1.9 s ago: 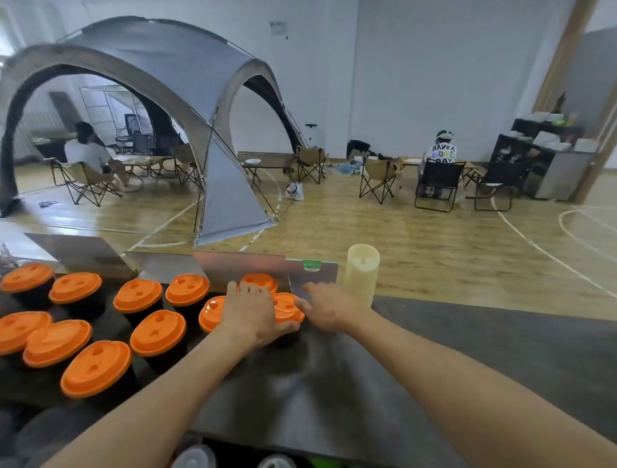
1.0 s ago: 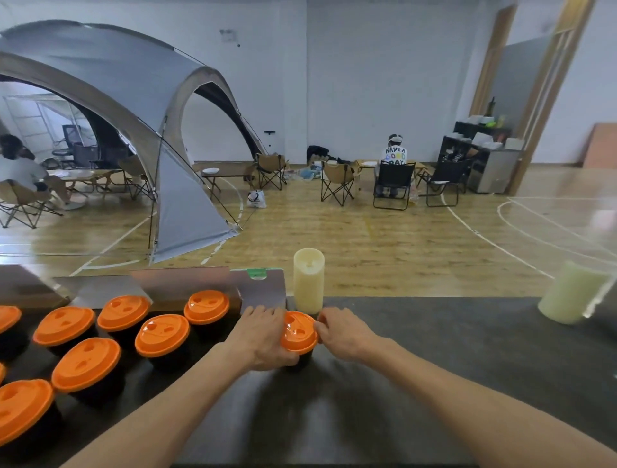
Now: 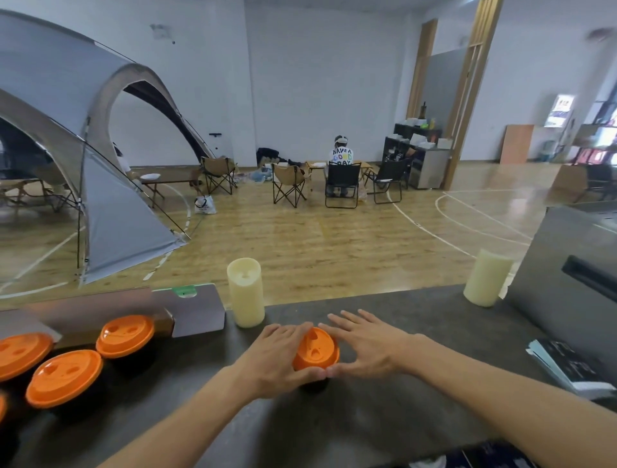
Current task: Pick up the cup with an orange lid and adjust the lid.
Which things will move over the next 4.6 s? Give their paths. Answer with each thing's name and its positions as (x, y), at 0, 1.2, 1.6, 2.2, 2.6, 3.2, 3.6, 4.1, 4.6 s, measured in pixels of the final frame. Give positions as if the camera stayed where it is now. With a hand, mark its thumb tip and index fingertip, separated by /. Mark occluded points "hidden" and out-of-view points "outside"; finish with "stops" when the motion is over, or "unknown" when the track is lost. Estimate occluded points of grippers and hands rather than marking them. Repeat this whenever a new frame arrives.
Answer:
black cup with orange lid: (315, 354) (321, 354) (319, 355) (312, 360) (311, 360) (314, 356) (396, 308) (436, 288) (437, 292)
left hand: (327, 372)/(313, 319) (326, 367)/(312, 320) (329, 364)/(303, 314) (294, 340)/(304, 328) (313, 322)/(304, 325) (320, 376)/(313, 323) (405, 322)/(398, 291) (451, 292)/(433, 271) (448, 297)/(425, 271)
right hand: (325, 370)/(319, 319) (345, 383)/(323, 364) (325, 370)/(321, 319) (325, 368)/(318, 319) (324, 369)/(320, 320) (325, 365)/(326, 322) (415, 309)/(411, 290) (457, 284)/(456, 273) (456, 291)/(459, 278)

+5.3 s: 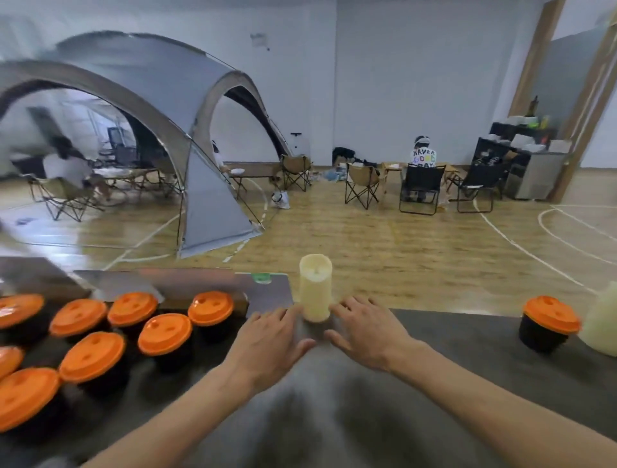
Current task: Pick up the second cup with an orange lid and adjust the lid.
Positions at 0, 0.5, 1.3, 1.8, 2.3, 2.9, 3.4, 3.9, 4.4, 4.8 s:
black cup with orange lid: (212, 315) (209, 311) (314, 355) (361, 380) (359, 379) (361, 378) (360, 380) (359, 381) (358, 380) (414, 362)
left hand: (316, 336)/(304, 301) (216, 319)/(188, 294) (303, 377)/(314, 322) (353, 403)/(364, 342) (360, 406)/(359, 343) (362, 405)/(360, 343) (361, 401)/(360, 346) (345, 350)/(346, 364) (342, 357)/(355, 363) (426, 388)/(417, 339)
right hand: (324, 328)/(330, 309) (224, 324)/(236, 293) (316, 381)/(320, 313) (371, 403)/(362, 336) (371, 396)/(369, 358) (376, 424)/(363, 388) (368, 399)/(370, 340) (370, 399)/(369, 340) (368, 397)/(368, 339) (430, 379)/(426, 328)

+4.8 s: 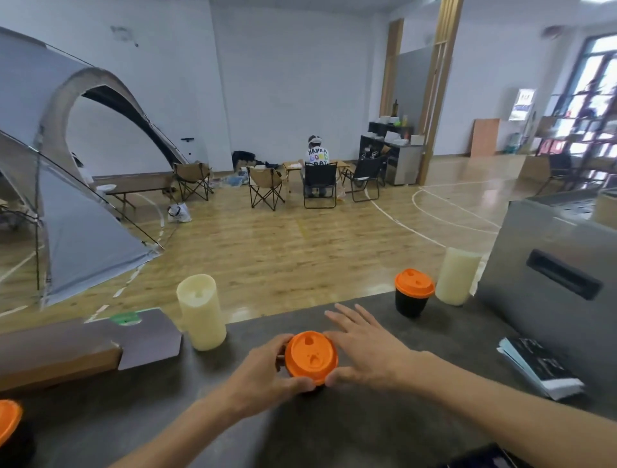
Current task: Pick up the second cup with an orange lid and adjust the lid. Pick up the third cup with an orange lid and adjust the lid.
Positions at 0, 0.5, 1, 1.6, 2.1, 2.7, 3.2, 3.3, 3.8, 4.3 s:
black cup with orange lid: (311, 362) (379, 295) (377, 290) (375, 295) stops
black cup with orange lid: (10, 431) (10, 431) (10, 431) (10, 431) (10, 431) outside (80, 411) (126, 396) (251, 380) (250, 384)
left hand: (317, 389)/(307, 340) (383, 310)/(374, 282) (383, 301)/(373, 278) (382, 311)/(363, 281) (261, 322)/(251, 304) outside (42, 443)/(33, 388) (94, 430)/(88, 371) (228, 405)/(232, 347) (234, 404)/(236, 348)
right hand: (322, 377)/(316, 326) (390, 301)/(379, 272) (388, 295)/(378, 267) (387, 301)/(378, 269) (280, 324)/(276, 290) (3, 449)/(25, 377) (51, 447)/(77, 382) (100, 433)/(124, 370) (239, 407)/(257, 358) (249, 405)/(235, 340)

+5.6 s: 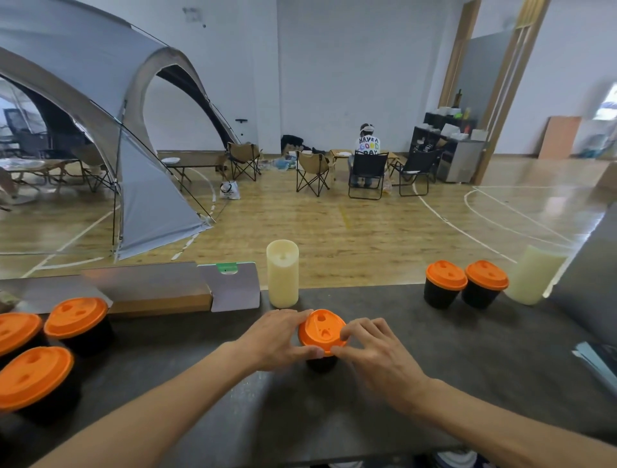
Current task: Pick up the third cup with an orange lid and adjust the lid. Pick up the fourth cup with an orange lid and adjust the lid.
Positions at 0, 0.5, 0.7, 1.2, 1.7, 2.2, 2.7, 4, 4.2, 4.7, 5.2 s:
black cup with orange lid: (323, 338) (322, 338) (321, 338) (320, 340) (330, 334) (393, 284) (398, 287) hidden hidden (406, 285) (406, 285)
black cup with orange lid: (36, 385) (36, 385) (36, 385) (36, 385) hidden hidden hidden (51, 377) (57, 378) (111, 363) (291, 338)
left hand: (327, 352)/(315, 309) (329, 351)/(314, 307) (313, 342)/(307, 307) (308, 310)/(311, 315) (326, 338)/(329, 314) (401, 295)/(394, 266) (407, 292)/(402, 271) (57, 384)/(22, 340) (38, 398)/outside (90, 384)/(76, 347) (289, 357)/(277, 313)
right hand: (350, 368)/(333, 354) (330, 354)/(327, 304) (331, 354)/(324, 304) (329, 354)/(326, 305) (345, 345)/(344, 296) (411, 289)/(401, 258) (417, 289)/(409, 264) (98, 374)/(107, 334) (60, 393)/(76, 334) (99, 380)/(111, 337) (299, 347)/(292, 302)

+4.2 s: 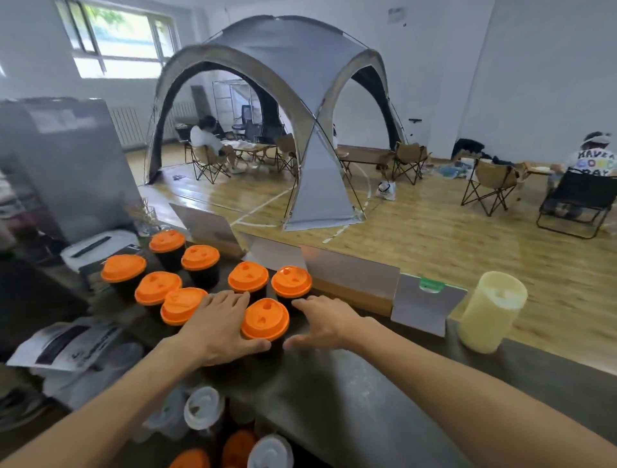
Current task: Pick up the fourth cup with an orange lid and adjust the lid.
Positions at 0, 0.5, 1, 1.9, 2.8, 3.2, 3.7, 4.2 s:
black cup with orange lid: (265, 323) (303, 330) (505, 399) (575, 428) (574, 428) (579, 429) (578, 431) (574, 428)
left hand: (271, 342)/(248, 290) (308, 352)/(295, 311) (512, 432)/(490, 364) (584, 461)/(554, 381) (591, 463)/(558, 386) (589, 461)/(557, 381) (603, 451)/(557, 376) (542, 411)/(555, 389)
right hand: (281, 345)/(292, 298) (309, 349)/(317, 313) (527, 427)/(514, 360) (614, 467)/(569, 378) (607, 467)/outside outside/(589, 456) (606, 459)/(583, 381) (600, 455)/(583, 381)

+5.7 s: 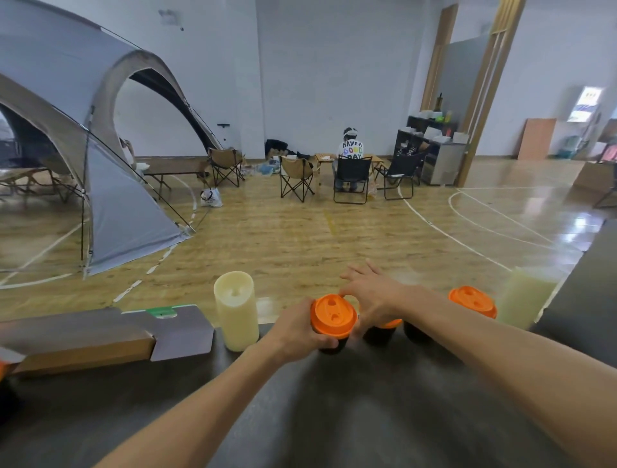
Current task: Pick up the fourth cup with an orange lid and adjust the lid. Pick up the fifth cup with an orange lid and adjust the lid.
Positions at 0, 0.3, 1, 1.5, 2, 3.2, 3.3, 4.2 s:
black cup with orange lid: hidden hidden hidden outside outside (274, 413) (276, 411) (281, 408)
left hand: (337, 344)/(330, 317) (334, 338)/(326, 311) (277, 336)/(271, 306) outside outside (292, 432)/(277, 363) (293, 432)/(278, 364) (299, 434)/(278, 362)
right hand: (349, 339)/(334, 291) (345, 336)/(336, 294) (300, 332)/(290, 284) outside outside (301, 431)/(288, 362) (302, 430)/(289, 363) (301, 430)/(312, 402)

